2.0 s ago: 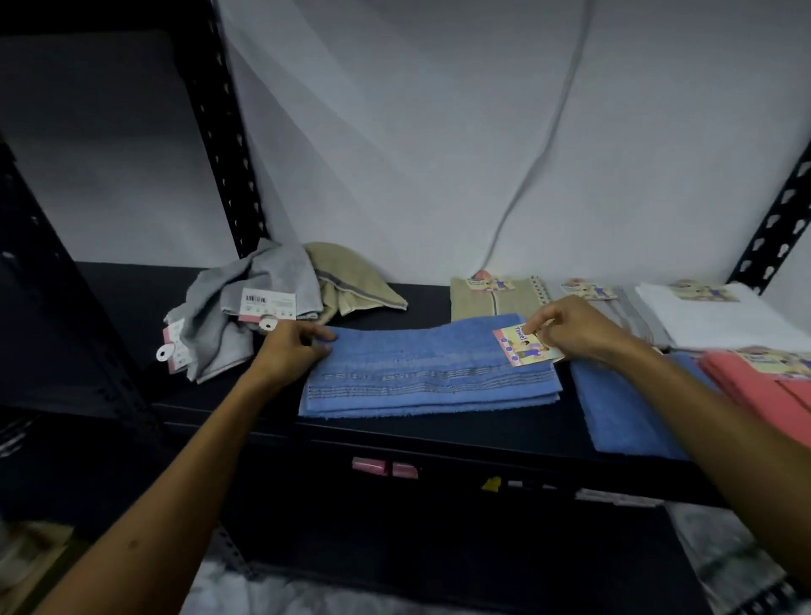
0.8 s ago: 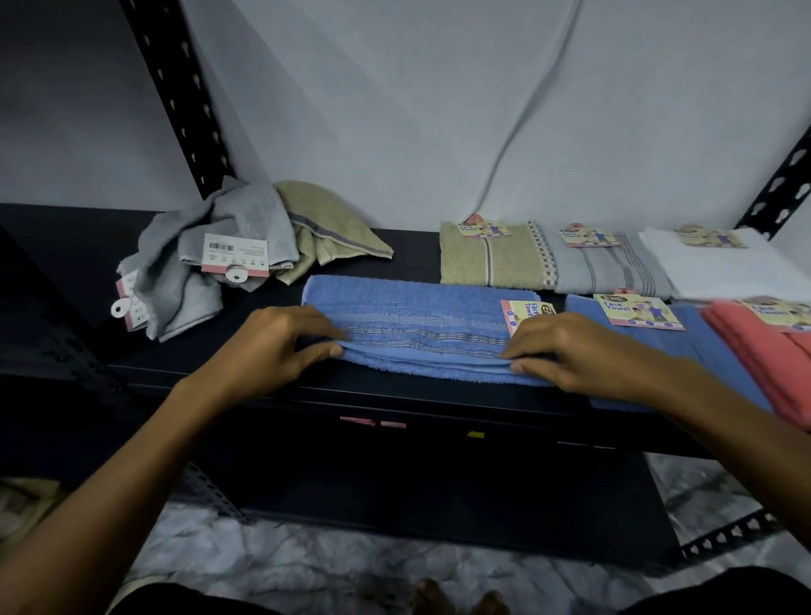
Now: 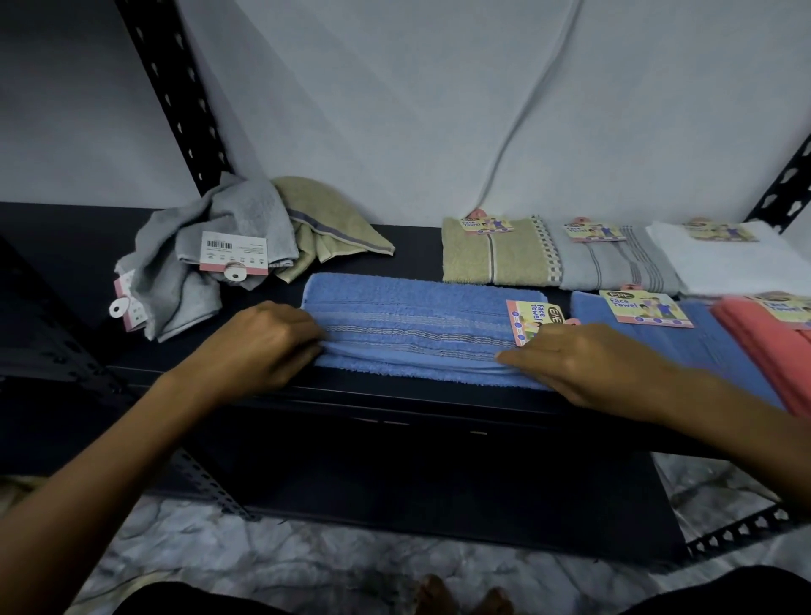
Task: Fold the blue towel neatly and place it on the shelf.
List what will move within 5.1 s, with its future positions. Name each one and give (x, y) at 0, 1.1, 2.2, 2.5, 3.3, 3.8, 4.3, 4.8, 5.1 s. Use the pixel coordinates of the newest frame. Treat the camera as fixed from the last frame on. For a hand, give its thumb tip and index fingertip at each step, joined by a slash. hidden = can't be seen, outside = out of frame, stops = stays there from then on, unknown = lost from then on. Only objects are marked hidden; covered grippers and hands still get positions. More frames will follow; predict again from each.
blue striped face towel: (424, 330) (432, 334) (411, 335) (422, 357) (460, 439) (488, 427) (491, 437) (486, 360) (478, 343)
left hand: (321, 347)/(321, 341) (437, 314)/(434, 292) (339, 314)/(311, 281) (302, 333)/(275, 287) (381, 483)/(392, 451) (438, 435)/(445, 420) (427, 413)/(427, 393) (412, 270)/(419, 245) (405, 287)/(403, 247)
right hand: (533, 372)/(501, 354) (467, 315)/(483, 295) (464, 321)/(471, 292) (462, 382)/(466, 359) (493, 469)/(510, 413) (541, 456)/(534, 426) (549, 436)/(557, 404) (554, 315)/(554, 277) (539, 285)/(538, 277)

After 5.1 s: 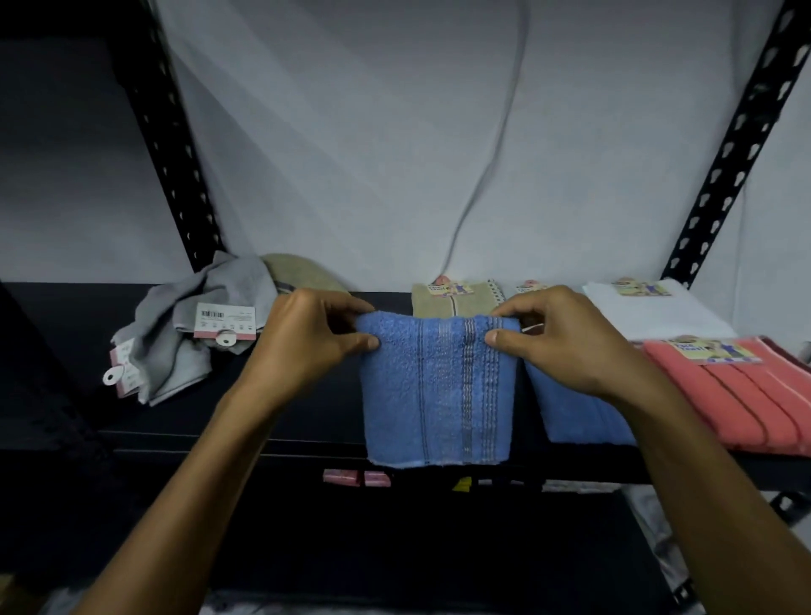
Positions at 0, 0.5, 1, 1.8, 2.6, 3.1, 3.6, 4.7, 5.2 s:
blue striped face towel: (438, 387) (395, 333) (370, 335) (384, 364) (387, 364) (397, 369) (397, 376) (380, 385) (396, 431)
left hand: (377, 343)/(374, 311) (342, 285)/(354, 268) (338, 364)/(352, 349) (321, 377)/(334, 359) (316, 382)/(333, 378) (392, 351)/(395, 336) (392, 357)/(388, 326) (327, 404)/(327, 396) (335, 454)/(324, 433)
right hand: (483, 336)/(483, 330) (437, 281)/(429, 275) (426, 345)/(412, 338) (376, 420)/(377, 403) (408, 410)/(405, 400) (404, 363)/(418, 359) (409, 374)/(420, 346) (425, 377)/(431, 356) (442, 458)/(456, 421)

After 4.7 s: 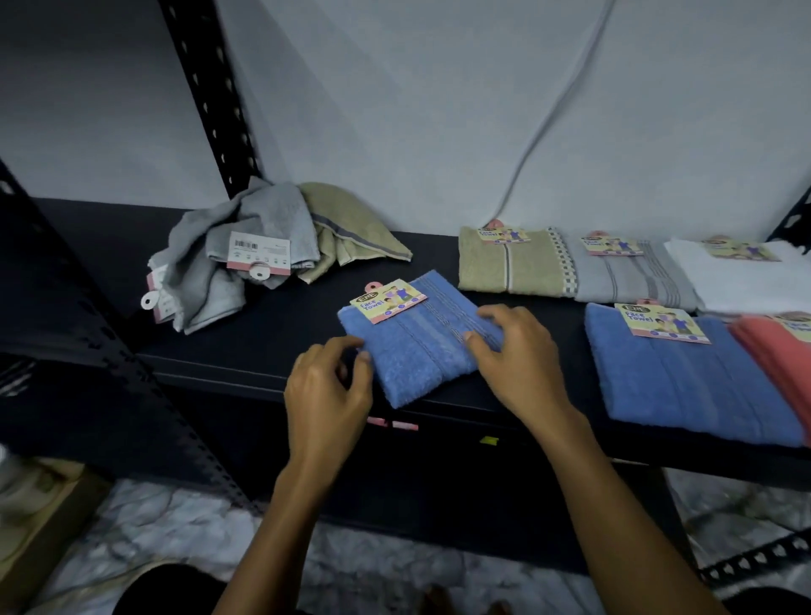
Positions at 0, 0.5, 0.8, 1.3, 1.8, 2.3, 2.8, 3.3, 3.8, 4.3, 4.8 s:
blue striped face towel: (421, 337) (439, 387) (438, 412) (437, 438) (538, 359) (676, 343) (667, 366) (663, 372) (660, 376) (605, 326) (605, 326)
left hand: (362, 351)/(362, 343) (368, 405)/(357, 382) (387, 437)/(388, 393) (398, 449)/(396, 407) (496, 372)/(491, 303) (657, 342)/(634, 281) (652, 362)/(620, 301) (566, 315)/(562, 296) (535, 335)/(530, 307) (531, 337)/(524, 309) (325, 310)/(318, 299)
right hand: (470, 332)/(478, 310) (484, 422)/(504, 385) (501, 429)/(521, 389) (479, 454)/(488, 390) (588, 371)/(605, 300) (748, 337)/(747, 282) (745, 365)/(743, 351) (649, 312)/(652, 279) (629, 341)/(644, 296) (615, 322)/(626, 284) (381, 296)/(387, 257)

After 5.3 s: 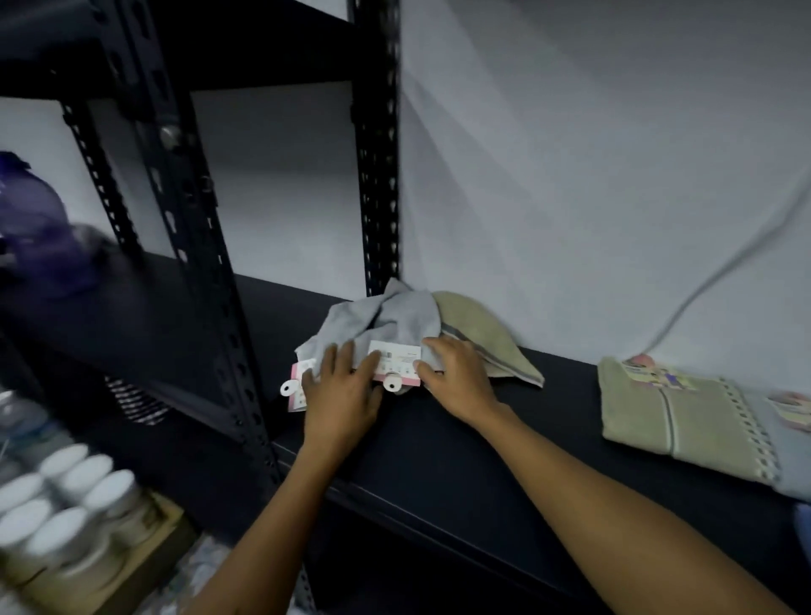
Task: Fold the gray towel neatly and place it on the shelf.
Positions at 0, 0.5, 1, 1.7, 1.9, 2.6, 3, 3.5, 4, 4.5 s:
gray striped face towel: (400, 330) (397, 329) (417, 310) (489, 290) (497, 302) (578, 289) (606, 324) (572, 462) (569, 462) (564, 466)
left hand: (375, 395)/(371, 358) (374, 378)/(375, 364) (402, 248)/(407, 243) (473, 152)/(453, 78) (490, 178)/(509, 163) (564, 318)/(581, 295) (494, 324)/(495, 299) (473, 402)/(479, 395) (481, 433)/(485, 367) (463, 464)/(475, 406)
right hand: (418, 364)/(425, 349) (432, 371)/(423, 365) (453, 271)/(455, 254) (539, 146)/(557, 84) (561, 161)/(551, 146) (699, 165)/(685, 138) (795, 274)/(780, 247) (748, 502)/(735, 455) (711, 511)/(717, 479) (598, 508)/(588, 456)

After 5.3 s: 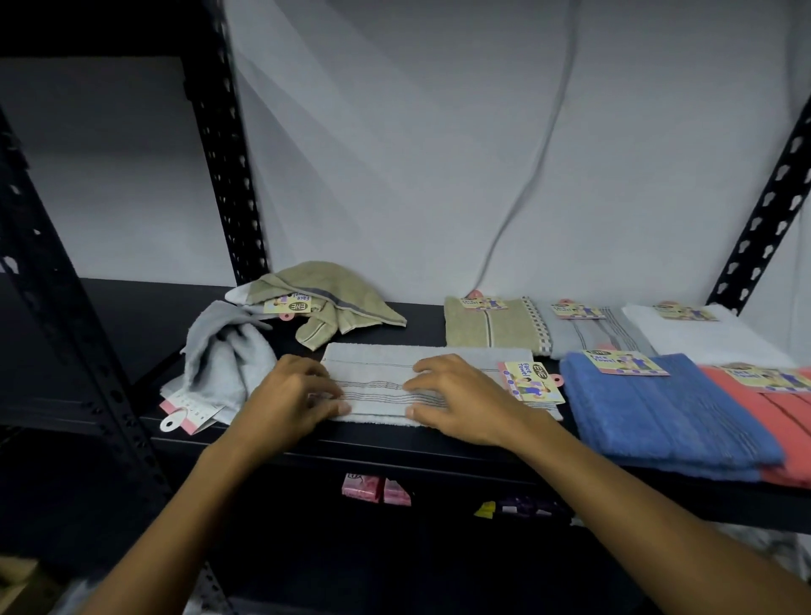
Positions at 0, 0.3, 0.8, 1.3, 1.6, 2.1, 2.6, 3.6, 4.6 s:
gray striped face towel: (424, 384) (421, 385) (423, 380) (419, 385) (417, 386) (420, 387) (401, 388) (405, 392) (417, 397)
left hand: (350, 410)/(338, 397) (335, 392)/(329, 397) (335, 394)/(326, 396) (315, 418)/(318, 414) (280, 434)/(313, 418) (330, 413)/(335, 405) (356, 402)/(347, 409) (466, 435)/(467, 404) (472, 402)/(461, 384)
right hand: (407, 404)/(401, 379) (388, 398)/(384, 396) (379, 410)/(354, 386) (395, 426)/(362, 417) (412, 427)/(362, 422) (406, 429)/(369, 425) (466, 414)/(447, 405) (508, 411)/(507, 420) (519, 409)/(507, 410)

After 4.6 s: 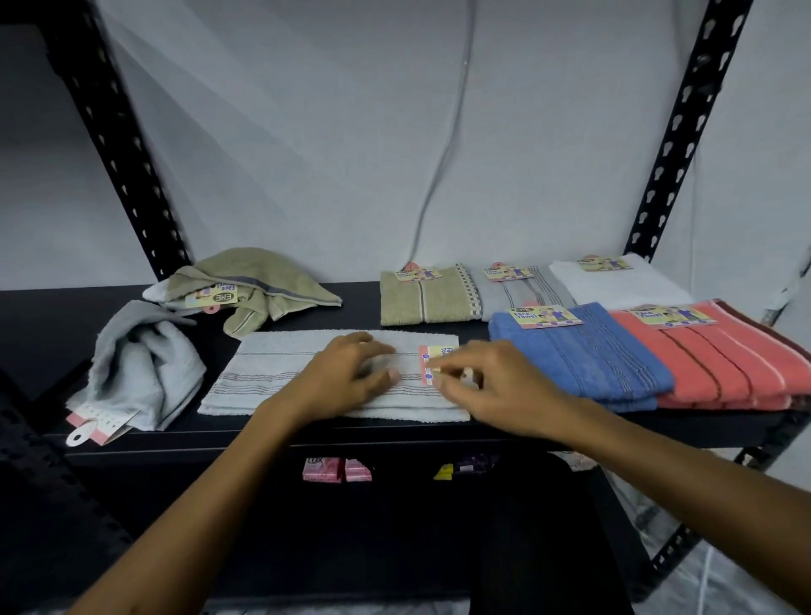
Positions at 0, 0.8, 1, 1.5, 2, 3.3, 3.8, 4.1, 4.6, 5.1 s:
gray striped face towel: (342, 374) (351, 375) (341, 379) (339, 454) (379, 466) (358, 363) (356, 317) (321, 281) (348, 353) (377, 367)
left hand: (398, 372)/(393, 356) (314, 358)/(305, 329) (288, 356)/(286, 343) (278, 467)/(279, 421) (337, 486)/(318, 449) (306, 314)/(303, 262) (299, 269)/(286, 259) (268, 239)/(276, 229) (363, 390)/(371, 375) (326, 387)/(329, 342)
right hand: (438, 372)/(430, 375) (388, 379)/(404, 344) (432, 367)/(427, 334) (389, 461)/(412, 409) (428, 466)/(426, 436) (416, 322)/(412, 276) (415, 273)/(404, 253) (369, 240)/(357, 220) (437, 349)/(419, 338) (447, 378)/(446, 372)

